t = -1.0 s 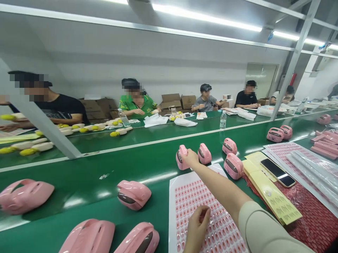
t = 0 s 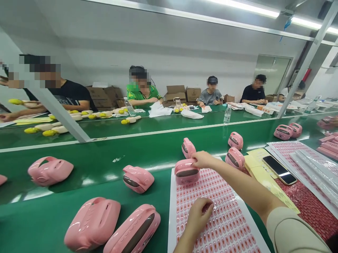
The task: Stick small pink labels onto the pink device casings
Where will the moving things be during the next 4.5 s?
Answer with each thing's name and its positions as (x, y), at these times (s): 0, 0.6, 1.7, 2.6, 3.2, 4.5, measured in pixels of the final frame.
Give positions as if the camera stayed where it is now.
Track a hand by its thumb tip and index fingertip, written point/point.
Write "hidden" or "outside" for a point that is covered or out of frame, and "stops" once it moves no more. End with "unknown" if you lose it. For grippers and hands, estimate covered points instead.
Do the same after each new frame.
pink device casing with handle: (236, 141) (238, 141) (210, 240) (228, 251) outside hidden
left hand: (212, 205)/(214, 206) (213, 206)/(213, 208) (180, 248)/(202, 209) (198, 250)/(218, 225) outside/(219, 227) unknown
right hand: (195, 166)/(193, 165) (238, 135)/(239, 134) (240, 241)/(231, 223) (242, 247)/(245, 252) (240, 244)/outside outside

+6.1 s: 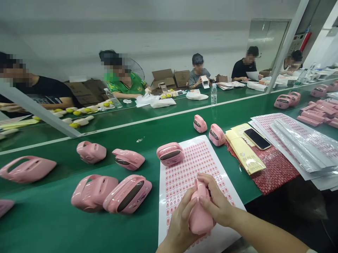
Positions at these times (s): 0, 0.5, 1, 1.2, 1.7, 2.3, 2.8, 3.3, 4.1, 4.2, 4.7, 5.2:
pink device casing with handle: (200, 124) (200, 124) (201, 123) (200, 123) (198, 123) (214, 117) stops
pink device casing with handle: (201, 209) (202, 182) (208, 174) (209, 174) (204, 178) (197, 179) (194, 176) (197, 182) (205, 180) (205, 180) (204, 179) (207, 176)
left hand: (205, 218)/(195, 201) (193, 190)/(195, 159) (199, 187)/(198, 161) (200, 187)/(198, 161) (191, 184)/(193, 161) (192, 177)/(192, 162) (188, 171)/(192, 164) (187, 171)/(190, 166) (200, 169)/(195, 165) (200, 169)/(195, 165) (198, 169)/(194, 166) (189, 168)/(194, 162)
right hand: (201, 197)/(197, 180) (199, 134)/(198, 129) (202, 117)/(205, 116) unknown

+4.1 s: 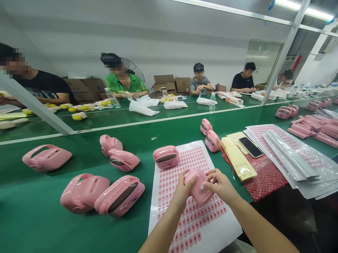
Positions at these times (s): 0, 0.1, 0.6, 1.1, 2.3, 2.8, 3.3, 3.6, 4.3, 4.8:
pink device casing with handle: (199, 186) (199, 186) (198, 185) (200, 182) (188, 128) (196, 128) stops
pink device casing with handle: (213, 141) (213, 141) (213, 141) (213, 141) (213, 141) (212, 140) (198, 185) (181, 190) (184, 189) (191, 191)
left hand: (195, 173)/(190, 170) (195, 173)/(190, 170) (193, 173)/(189, 171) (185, 172)/(189, 167) (201, 182)/(205, 179) (199, 181)/(202, 179) (183, 188)/(196, 176) (167, 192)/(182, 178) (170, 191)/(175, 178) (178, 184)/(183, 178)
right hand: (203, 184)/(205, 187) (202, 184)/(204, 187) (203, 184)/(203, 186) (206, 177)/(204, 175) (187, 125)/(192, 116) (216, 136)/(217, 125) (211, 175)/(214, 159) (246, 158)/(246, 161) (247, 162)/(248, 164) (243, 160)/(245, 165)

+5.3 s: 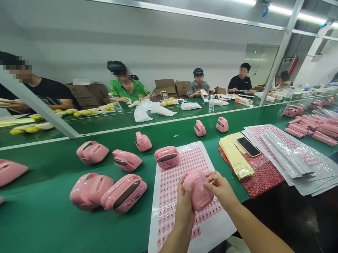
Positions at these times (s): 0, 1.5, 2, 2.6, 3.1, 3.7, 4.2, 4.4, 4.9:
pink device casing with handle: (199, 190) (195, 191) (180, 193) (177, 193) (189, 193) (188, 197) (192, 200) (185, 199) (171, 199)
left hand: (191, 180)/(187, 173) (182, 194)/(185, 180) (163, 191)/(172, 182) (162, 194)/(173, 182) (176, 195)/(188, 183) (179, 199)/(194, 181) (183, 200)/(195, 185) (176, 199)/(186, 185) (162, 199)/(171, 185)
right hand: (201, 184)/(204, 188) (242, 160)/(244, 163) (224, 182)/(223, 177) (199, 220)/(202, 224) (194, 191)/(198, 198) (198, 197)/(199, 199) (202, 195)/(203, 180) (201, 199)/(202, 182) (198, 233)/(193, 239)

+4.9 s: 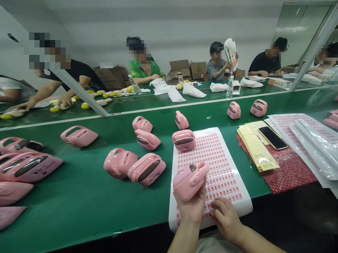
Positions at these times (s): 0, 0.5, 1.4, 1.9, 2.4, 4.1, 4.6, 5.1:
pink device casing with handle: (190, 181) (215, 198) (219, 197) (222, 196) (225, 146) (280, 101) stops
pink device casing with handle: hidden hidden hidden hidden hidden (208, 164) (199, 155) (205, 164)
left hand: (180, 180)/(189, 168) (208, 221)/(203, 180) (211, 217)/(207, 184) (215, 218)/(211, 188) (212, 161)/(209, 149) (192, 166)/(202, 157) (189, 152)/(192, 145) (190, 155)/(198, 151)
right hand: (213, 215)/(208, 219) (218, 188)/(221, 188) (216, 190)/(219, 190) (215, 180)/(214, 164) (227, 141)/(234, 144) (225, 155)/(224, 157) (264, 156)/(264, 159) (263, 153)/(264, 156)

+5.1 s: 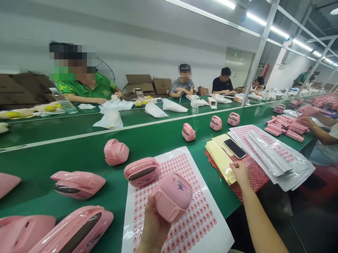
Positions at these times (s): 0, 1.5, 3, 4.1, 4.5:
pink device casing with handle: (173, 196) (182, 207) (144, 226) (163, 225) (163, 227)
left hand: (150, 192)/(163, 181) (170, 202)/(174, 193) (118, 240)/(130, 217) (150, 226)/(166, 204) (150, 233)/(166, 207)
right hand: (230, 164)/(231, 166) (185, 207)/(191, 207) (192, 233)/(187, 225) (170, 223)/(177, 224) (172, 220)/(179, 226)

